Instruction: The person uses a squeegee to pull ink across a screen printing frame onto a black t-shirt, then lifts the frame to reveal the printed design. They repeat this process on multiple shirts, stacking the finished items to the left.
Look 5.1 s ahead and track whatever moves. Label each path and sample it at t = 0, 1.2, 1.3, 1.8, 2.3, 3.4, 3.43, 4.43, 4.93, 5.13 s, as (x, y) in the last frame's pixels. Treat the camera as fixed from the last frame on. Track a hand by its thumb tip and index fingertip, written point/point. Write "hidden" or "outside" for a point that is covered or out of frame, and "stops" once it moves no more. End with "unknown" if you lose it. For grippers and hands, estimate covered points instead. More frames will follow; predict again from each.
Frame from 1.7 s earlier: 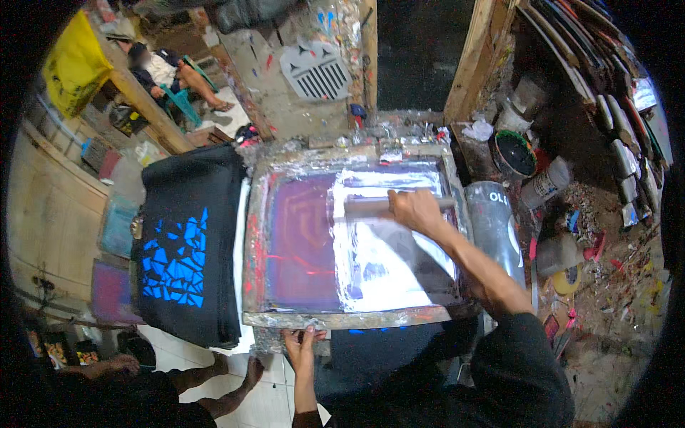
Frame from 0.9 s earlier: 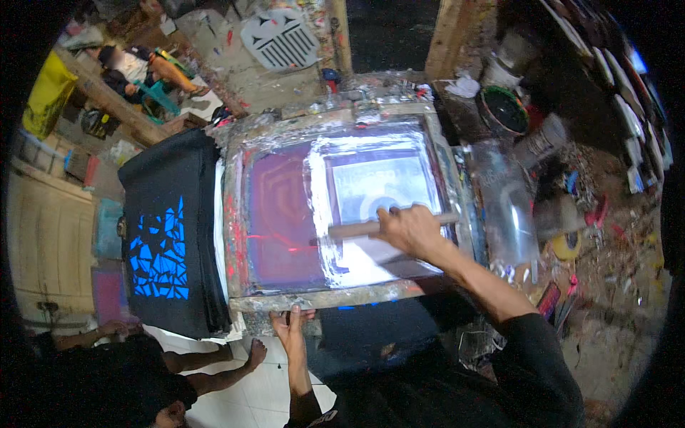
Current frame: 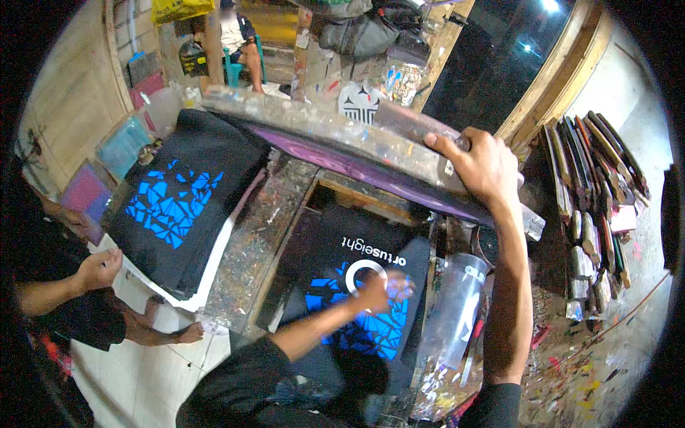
wooden squeegee: (441, 135) (446, 126) (448, 123) (449, 91) (438, 170) (359, 308) (362, 313) (371, 312) (447, 147) (446, 140)
wooden screen printing frame with purple mesh: (369, 160) (390, 162) (392, 158) (396, 144) (384, 191) (331, 264) (332, 264) (344, 262) (376, 168) (375, 159)
clear plastic film with white logo: (455, 310) (448, 313) (416, 300) (452, 317) stops
black fabric piece with blue print: hidden (356, 297) (356, 297) (357, 300) (327, 362) (327, 362) (327, 362) (327, 362) (327, 362) (356, 292)
left hand: (394, 287)/(401, 268) (414, 367)/(424, 348) (360, 332)/(362, 311) (307, 317)/(311, 289) (353, 279)/(344, 250) (261, 315)/(258, 315) (261, 314)/(259, 315) (252, 298)/(252, 301) (411, 320)/(416, 302) (342, 216)/(346, 198)
right hand: (429, 138)/(465, 155) (428, 124)/(462, 135) (426, 117)/(461, 126) (440, 87)/(467, 101) (415, 172)/(444, 173) (347, 298)/(369, 288) (345, 307)/(367, 295) (350, 315)/(374, 308) (426, 148)/(461, 168) (430, 139)/(462, 156)

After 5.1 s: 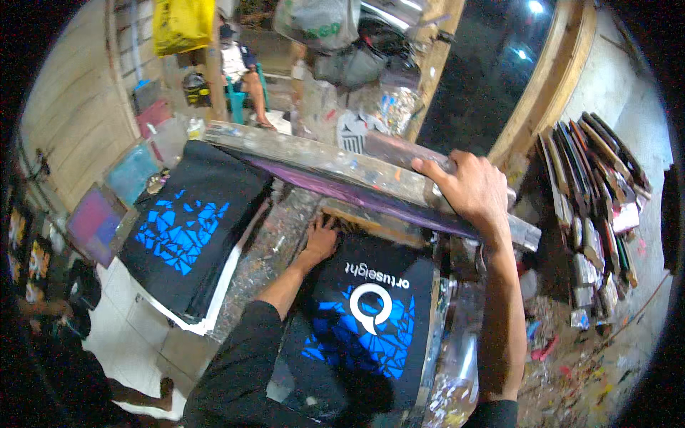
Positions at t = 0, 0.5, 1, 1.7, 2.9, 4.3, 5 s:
wooden squeegee: (437, 164) (445, 148) (437, 150) (435, 114) (383, 262) (366, 342) (438, 169)
wooden screen printing frame with purple mesh: (369, 187) (362, 185) (364, 187) (385, 167) (338, 285) (342, 289) (390, 203)
clear plastic film with white logo: (460, 348) (460, 348) (446, 338) (459, 331) stops
black fabric piece with blue print: (362, 316) (233, 264) (183, 263) (183, 263) hidden hidden hidden
black fabric piece with blue print: hidden (360, 329) (360, 329) (362, 325) (327, 377) stops
left hand: (346, 242)/(349, 225) (139, 216)/(128, 210) (427, 388)/(438, 368) (309, 341)/(313, 312) (268, 329)/(265, 329) (265, 326)/(262, 332) (423, 360)/(434, 341)
right hand: (420, 164)/(455, 177) (429, 144)/(459, 153) (422, 152)/(455, 160) (431, 112)/(461, 128) (376, 270)/(384, 262) (346, 345)/(366, 336) (409, 163)/(449, 172)

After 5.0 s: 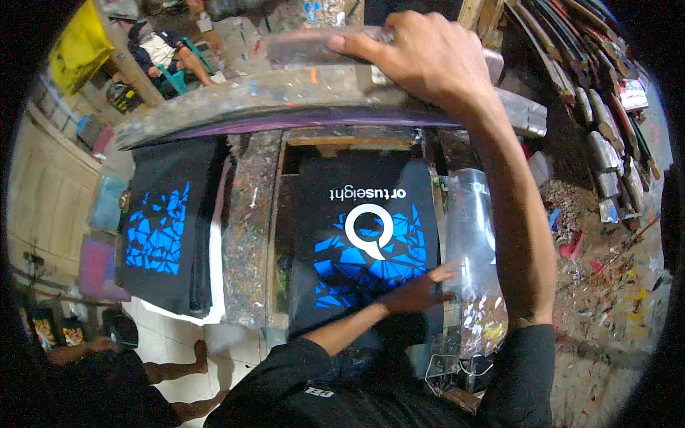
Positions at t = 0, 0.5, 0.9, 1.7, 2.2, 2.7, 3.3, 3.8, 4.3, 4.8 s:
wooden squeegee: (380, 48) (383, 23) (389, 6) outside (371, 2) outside (387, 89) (369, 264) (369, 224) (361, 226)
wooden screen printing frame with purple mesh: (332, 109) (324, 90) (316, 82) (321, 63) (321, 81) (321, 69) (326, 143) (328, 216) stops
clear plastic film with white logo: (471, 235) (471, 235) (471, 235) (471, 235) (385, 235) (468, 218) stops
black fabric piece with blue print: (366, 246) (367, 244) (242, 230) (152, 262) (152, 262) hidden hidden hidden hidden hidden
black fabric piece with blue print: hidden hidden (370, 258) (370, 258) (370, 258) (369, 254) (352, 326) stops
left hand: (442, 279)/(449, 253) (314, 168)/(311, 155) (144, 214)/(125, 213) (398, 82)/(324, 50) (341, 277)/(336, 258) (324, 295)/(320, 263) (304, 243)/(279, 210) (279, 294)/(280, 292) (282, 293)/(283, 294) (279, 295)/(278, 300)
right hand: (332, 51)/(399, 49) (331, 21)/(396, 23) (336, 2)/(392, 7) outside (331, 2)/outside outside (338, 97)/(388, 80) (363, 264)/(364, 251) (358, 232)/(363, 206) (349, 232)/(355, 216)

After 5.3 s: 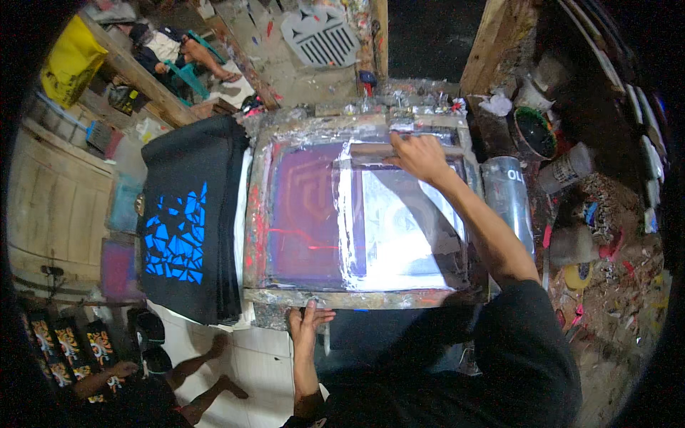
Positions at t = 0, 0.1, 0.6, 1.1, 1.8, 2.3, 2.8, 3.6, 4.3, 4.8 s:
wooden squeegee: (405, 152) (411, 176) (414, 264) (449, 120) outside outside outside outside outside (439, 216)
wooden screen printing frame with purple mesh: (362, 214) (359, 215) (368, 214) (340, 172) (330, 74) (334, 84) (340, 75) (359, 52) (365, 59) (388, 207)
black fabric piece with blue print: (391, 332) (391, 332) (391, 332) (391, 332) (411, 231) (409, 249) (173, 259) (95, 291) hidden hidden
black fabric piece with blue print: hidden hidden hidden hidden hidden hidden (405, 276) (408, 248) (407, 249) (388, 328)
left hand: (310, 300)/(309, 301) (309, 301)/(308, 304) (307, 295)/(308, 291) (440, 276)/(423, 243) (360, 145)/(360, 128) (337, 158)/(328, 146) (112, 241)/(99, 237) (352, 290)/(345, 258) (360, 294)/(352, 261) (251, 267)/(244, 245)
right hand: (385, 163)/(399, 145) (388, 186)/(405, 167) (390, 283)/(410, 263) (426, 148)/(484, 130) outside outside outside outside outside (407, 242)/(445, 207)

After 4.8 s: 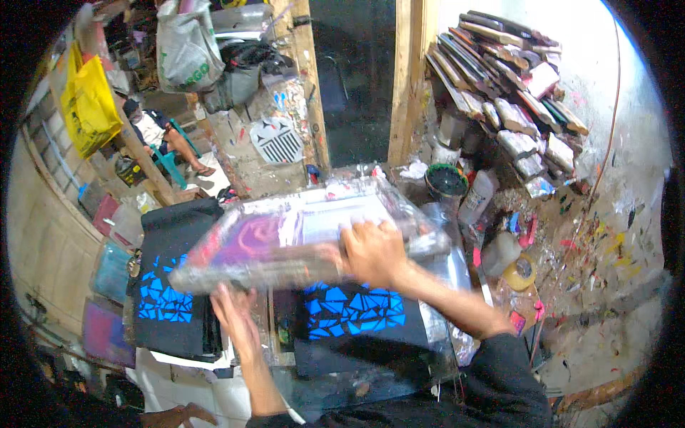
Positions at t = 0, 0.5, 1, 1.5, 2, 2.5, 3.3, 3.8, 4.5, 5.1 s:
wooden squeegee: (353, 246) (353, 317) (353, 317) (353, 317) (353, 317) (353, 317) (353, 317) (353, 317) (359, 228) (357, 286)
wooden screen printing frame with purple mesh: (310, 235) (308, 267) (314, 273) (306, 274) (297, 280) (294, 281) (308, 272) (314, 273) (304, 273) (308, 272)
small crumpled white bag: (413, 170) (407, 157) (405, 152) (384, 210) (355, 212) (364, 203) (395, 210) hidden hidden hidden
left hand: (232, 291)/(227, 286) (277, 335)/(276, 339) (275, 334)/(273, 338) (274, 327)/(277, 332) (285, 332)/(286, 337) (286, 334)/(286, 338) (277, 342)/(275, 343) (273, 346)/(269, 348) (287, 334)/(287, 339) (282, 344)/(283, 346)
right hand: (323, 253)/(348, 234) (401, 174)/(405, 170) (410, 148)/(412, 146) (379, 189)/(366, 196) (329, 204)/(341, 210) (351, 210)/(357, 202) (368, 213)/(385, 210) (402, 179)/(404, 169) (349, 243)/(354, 227) (361, 289)/(365, 275)

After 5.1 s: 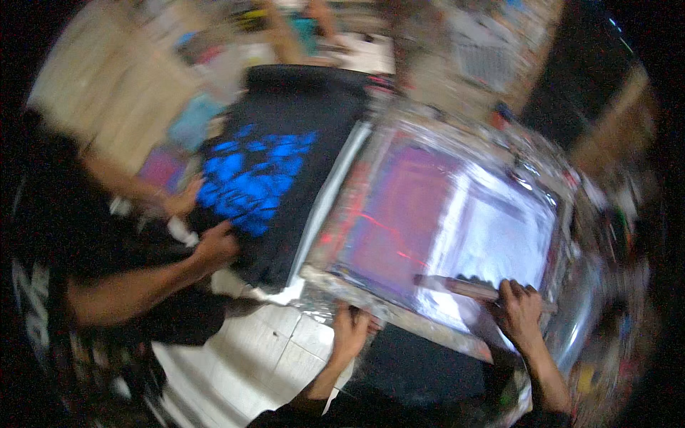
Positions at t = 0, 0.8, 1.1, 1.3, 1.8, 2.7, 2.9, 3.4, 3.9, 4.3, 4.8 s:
wooden squeegee: (490, 293) (491, 301) (526, 197) (509, 254) (486, 326) hidden hidden (622, 62) (609, 46) hidden hidden
wooden screen printing frame with purple mesh: (444, 235) (445, 249) (443, 247) (447, 248) (461, 251) (546, 129) (556, 129) (509, 94) (510, 85) (537, 96) (565, 106)
clear plastic film with white logo: (578, 310) (578, 310) (578, 310) (578, 310) (578, 310) (578, 310) (578, 310) (578, 310) (559, 302) (509, 284) (509, 284)
black fabric piece with blue print: (423, 364) (423, 364) (423, 364) (423, 364) (423, 364) (472, 285) (473, 288) (307, 273) (193, 312) (193, 312) hidden
black fabric piece with blue print: hidden hidden hidden hidden hidden hidden hidden (435, 376) (435, 376) (479, 326) (529, 305)
left hand: (363, 308)/(361, 307) (342, 304)/(330, 293) (341, 304)/(331, 300) (335, 307)/(331, 307) (354, 297)/(354, 299) (473, 180)/(472, 163) (461, 172)/(460, 157) (169, 158)/(162, 154) (480, 355)/(493, 339) (413, 323)/(411, 290) (411, 323)/(420, 287)
right hand: (490, 297)/(505, 286) (470, 301)/(485, 288) (502, 197)/(520, 187) (489, 250)/(504, 240) (458, 328)/(486, 317) unknown

